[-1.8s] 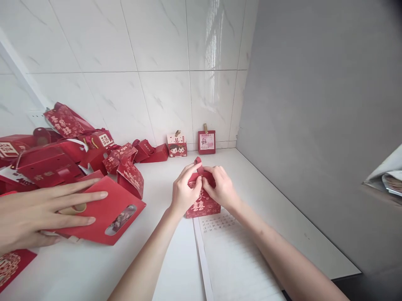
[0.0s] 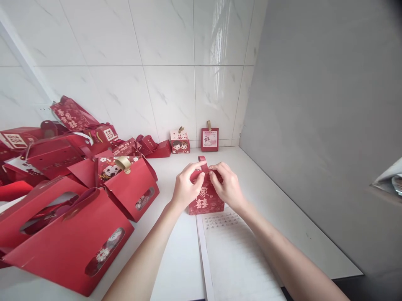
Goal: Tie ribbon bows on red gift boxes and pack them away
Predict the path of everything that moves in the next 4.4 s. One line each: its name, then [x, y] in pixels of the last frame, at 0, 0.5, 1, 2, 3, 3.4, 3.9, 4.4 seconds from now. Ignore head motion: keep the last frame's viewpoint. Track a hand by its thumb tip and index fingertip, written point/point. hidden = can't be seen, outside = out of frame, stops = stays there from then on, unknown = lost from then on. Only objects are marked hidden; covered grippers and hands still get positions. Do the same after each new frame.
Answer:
red gift box with oval window: [72, 241] [72, 241] [141, 143] hidden [229, 139] [229, 139] hidden hidden
red window gift box with gold handle: [134, 189] [134, 189] [134, 189] [134, 189] [233, 162] [228, 150] [214, 146] [214, 146]
red and cream cartoon gift box: [110, 169] [110, 169] [110, 169] [110, 169] [110, 169] [110, 169] [110, 169] [103, 159]
right hand: [211, 171]/[207, 173] [154, 200]/[137, 186] [181, 127]/[184, 116] unknown

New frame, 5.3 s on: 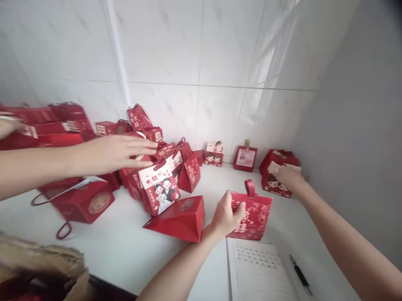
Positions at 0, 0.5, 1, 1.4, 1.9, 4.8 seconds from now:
red and cream cartoon gift box: [277, 178] [270, 171] stops
red window gift box with red ribbon handle: [181, 219] [179, 227] [308, 153] [282, 186] [282, 193] [298, 179]
red floral gift bag with gold handle: hidden hidden [145, 185] [145, 185] [145, 185] [168, 188]
right hand: [271, 172]/[273, 175] [176, 209]/[184, 209] [319, 166]/[328, 169] [293, 192]/[296, 193] [271, 163]/[277, 171] [187, 180]/[196, 177]

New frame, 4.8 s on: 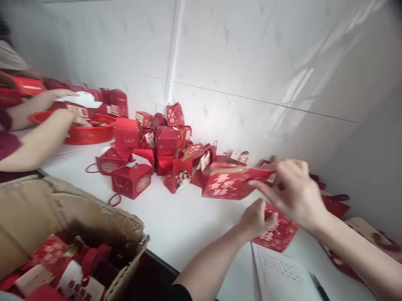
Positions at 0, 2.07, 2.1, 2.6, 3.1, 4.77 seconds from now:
red floral gift bag with gold handle: [236, 181] hidden hidden [330, 230] stops
red gift box with couple portrait: [180, 176] [231, 134] [235, 135] [296, 197] hidden hidden
small red floral gift bag: hidden [213, 175] [213, 175] [213, 175] [213, 175] [298, 195]
right hand: [257, 178]/[261, 177] [233, 132]/[230, 126] [251, 127]/[249, 119] [296, 198]/[290, 185] [267, 181]/[268, 177] [281, 162]/[280, 162]

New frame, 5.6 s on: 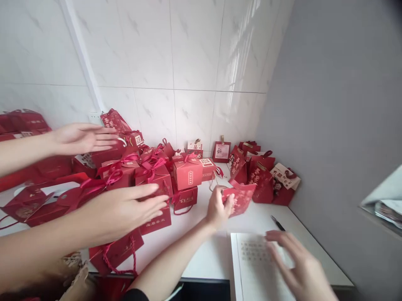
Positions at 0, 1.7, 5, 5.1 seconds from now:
red floral gift bag with ribbon loop: [237, 199] [201, 244] hidden [205, 240]
white lined notebook: [259, 268] [219, 239] stops
left hand: [230, 194]/[228, 190] [188, 236]/[189, 233] unknown
right hand: [266, 240]/[262, 233] [210, 159]/[216, 149] [194, 164]/[192, 157] [190, 166]/[187, 158]

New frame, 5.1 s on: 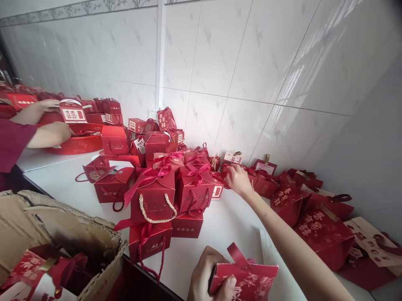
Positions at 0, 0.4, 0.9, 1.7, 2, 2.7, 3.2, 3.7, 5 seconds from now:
red floral gift bag with ribbon loop: [245, 283] [244, 293] [241, 290] [236, 291] [235, 292] [242, 292] [243, 293] [244, 298] hidden
red bow box with cream label: [214, 188] [213, 195] [261, 203] [268, 199] stops
red bow box with red cord: [195, 191] [195, 191] [195, 191] [195, 191] [191, 190] [236, 199] [242, 189] stops
red bow box with gold lettering: [187, 225] [187, 225] [187, 225] [187, 225] [187, 225] [187, 225] [187, 225] [184, 225] [228, 182]
left hand: [229, 273]/[228, 272] [227, 272]/[229, 268] [227, 271]/[228, 267] [218, 271]/[221, 263] [219, 271]/[221, 262] [225, 273]/[228, 268] [226, 276]/[228, 272] [226, 277]/[226, 273] unknown
right hand: [225, 177]/[224, 168] [215, 197]/[213, 186] [266, 206]/[264, 196] [188, 190]/[211, 160] [193, 191]/[199, 175] [235, 208]/[241, 197] [241, 190]/[242, 184] [192, 235]/[195, 192] [189, 175]/[190, 157]

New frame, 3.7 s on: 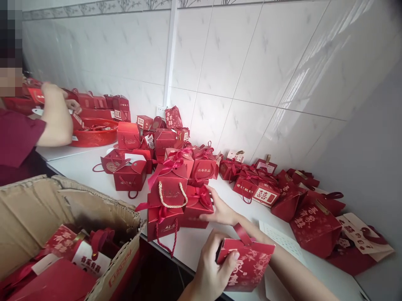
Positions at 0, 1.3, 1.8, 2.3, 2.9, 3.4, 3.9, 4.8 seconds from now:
red floral gift bag with ribbon loop: [246, 265] hidden hidden [244, 258] [247, 261] [243, 258] [244, 258] [247, 256]
red bow box with gold lettering: [197, 208] [235, 173] stops
red bow box with round emblem: [203, 166] [202, 159] [214, 157] [285, 162] [258, 156] stops
red bow box with gold rope handle: [168, 186] [168, 186] [168, 186] [168, 186] [170, 185] [230, 169] [226, 163] hidden
light red bow box with cream label: [179, 161] [179, 161] [179, 161] [179, 161] [179, 161] [179, 161] [179, 161] [224, 165]
right hand: [201, 219]/[204, 184] [198, 169]/[199, 153] [213, 160]/[227, 151] [274, 165]/[302, 154] [171, 193]/[179, 158] [231, 175]/[247, 159] [221, 158]/[230, 151] [224, 168]/[240, 152]

